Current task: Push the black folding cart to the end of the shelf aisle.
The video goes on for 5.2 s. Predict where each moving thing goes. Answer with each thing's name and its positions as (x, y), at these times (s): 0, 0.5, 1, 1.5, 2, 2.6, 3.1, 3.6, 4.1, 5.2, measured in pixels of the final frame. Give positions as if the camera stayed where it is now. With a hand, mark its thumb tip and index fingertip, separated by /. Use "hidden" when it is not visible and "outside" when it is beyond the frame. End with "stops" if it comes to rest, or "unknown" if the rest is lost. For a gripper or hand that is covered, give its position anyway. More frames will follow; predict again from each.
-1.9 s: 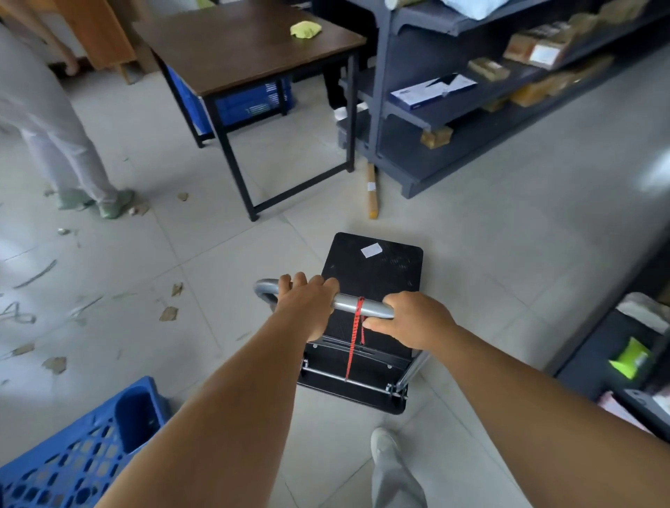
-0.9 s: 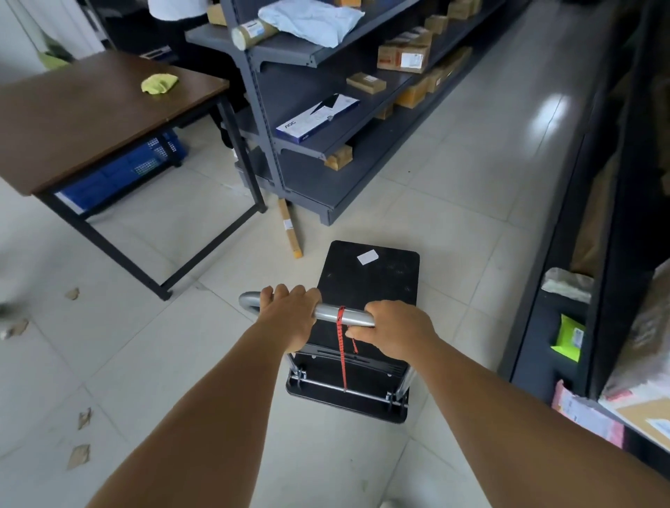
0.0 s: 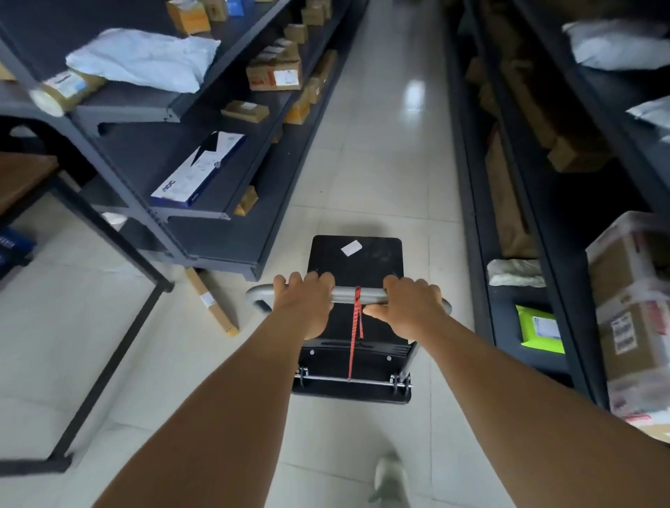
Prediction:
black folding cart: (354, 319) (359, 208) (355, 142) (367, 96) (380, 63) (388, 35) (400, 17) outside outside outside
left hand: (326, 292)/(327, 283) (331, 191)/(329, 192) (343, 128)/(345, 127) (357, 84)/(358, 84) (375, 50)/(377, 49) (384, 24)/(386, 23) (395, 8)/(396, 9) outside outside outside
right hand: (364, 300)/(390, 294) (359, 197)/(377, 196) (365, 132)/(380, 132) (375, 86)/(387, 86) (391, 54)/(401, 54) (399, 26)/(406, 27) (409, 9)/(416, 10) outside outside outside

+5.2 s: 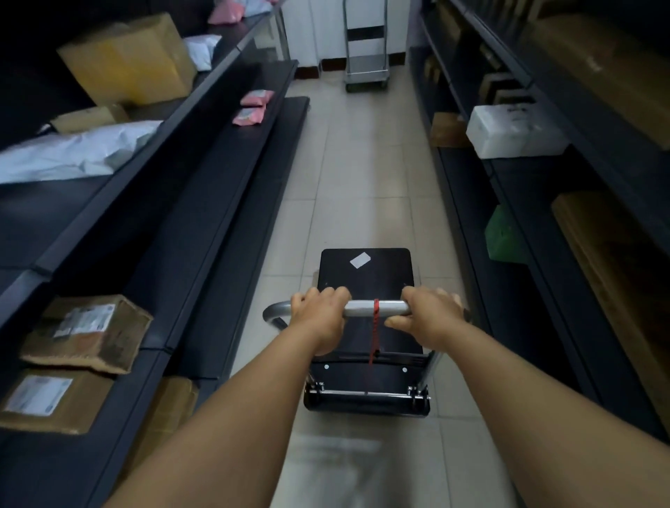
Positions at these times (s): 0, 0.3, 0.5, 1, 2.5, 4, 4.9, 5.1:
black folding cart: (366, 332) (363, 249) (358, 207) (355, 141) (356, 45) (344, 14) (336, 152) (336, 152)
left hand: (343, 307)/(350, 302) (346, 227)/(351, 225) (347, 189)/(353, 187) (344, 126)/(346, 124) (350, 40)/(350, 40) (339, 10)/(337, 12) outside outside
right hand: (383, 314)/(404, 310) (379, 232)/(396, 229) (377, 193)/(391, 191) (367, 128)/(379, 127) (363, 41)/(371, 37) (347, 10)/(352, 8) outside outside

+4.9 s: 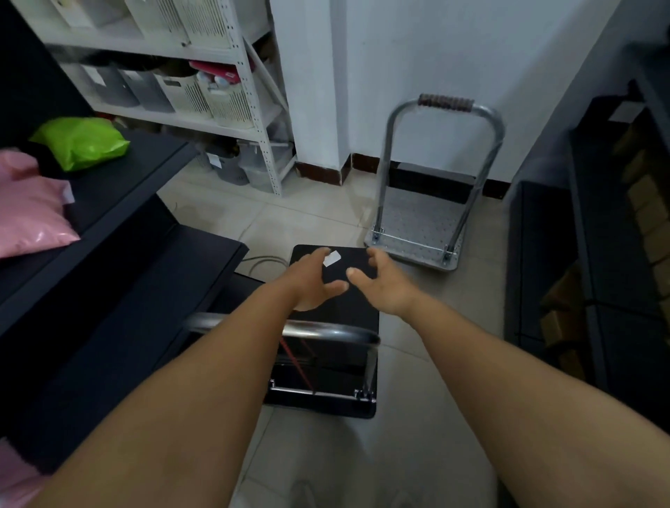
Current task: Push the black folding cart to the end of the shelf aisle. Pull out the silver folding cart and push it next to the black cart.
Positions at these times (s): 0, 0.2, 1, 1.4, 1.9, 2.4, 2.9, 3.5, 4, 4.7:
silver folding cart: (424, 199) (424, 199) (424, 199) (424, 199) (428, 198) (438, 199) (447, 205) (459, 219) (467, 232) (472, 222)
left hand: (347, 283)/(329, 247) (376, 244)/(353, 217) (448, 118)/(430, 98) (459, 109)/(448, 81) (443, 115)/(442, 87) (457, 118)/(453, 109) (473, 136)/(470, 124) (483, 153)/(484, 137) (492, 159)/(499, 146) (500, 137)/(507, 130)
right hand: (345, 267)/(364, 248) (389, 239)/(409, 222) (464, 126)/(486, 111) (484, 109)/(496, 82) (487, 117)/(481, 110) (506, 122)/(499, 116) (525, 140)/(517, 131) (543, 161)/(536, 150) (559, 170)/(555, 161) (550, 153)/(553, 146)

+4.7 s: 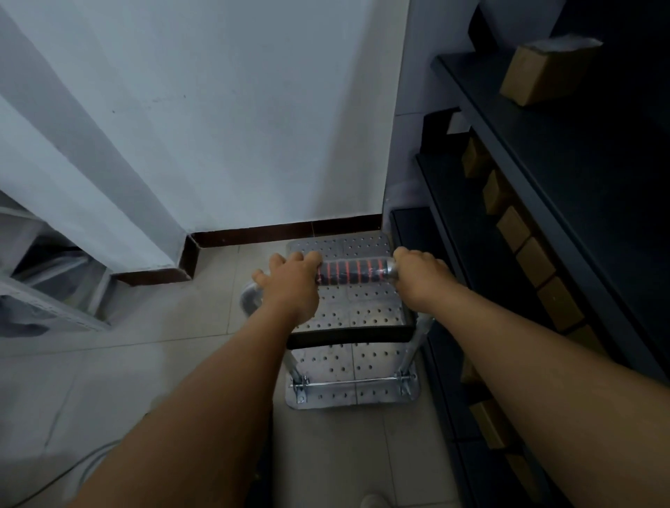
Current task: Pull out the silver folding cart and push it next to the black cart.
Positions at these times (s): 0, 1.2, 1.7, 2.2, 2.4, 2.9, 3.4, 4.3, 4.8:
black folding cart: (262, 471) (262, 471) (262, 471) (262, 471) (262, 471) (262, 471) (262, 471) hidden outside
silver folding cart: (349, 323) (356, 288) stops
left hand: (316, 283)/(321, 266) (328, 220)/(334, 204) (348, 238)/(316, 178) outside/(172, 420) outside unknown
right hand: (397, 282)/(396, 265) (405, 218)/(407, 198) (359, 239)/(379, 172) (271, 480)/(328, 372) outside unknown

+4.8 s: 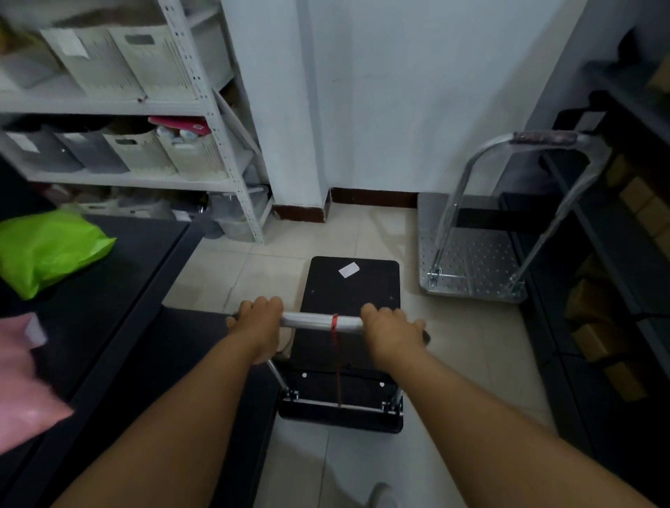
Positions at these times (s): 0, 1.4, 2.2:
black folding cart: (345, 344) (375, 173) (384, 160)
left hand: (267, 323)/(279, 315) (349, 158)/(347, 154) (360, 145)/(360, 139)
right hand: (379, 339)/(369, 316) (408, 165)/(403, 157) (420, 150)/(412, 143)

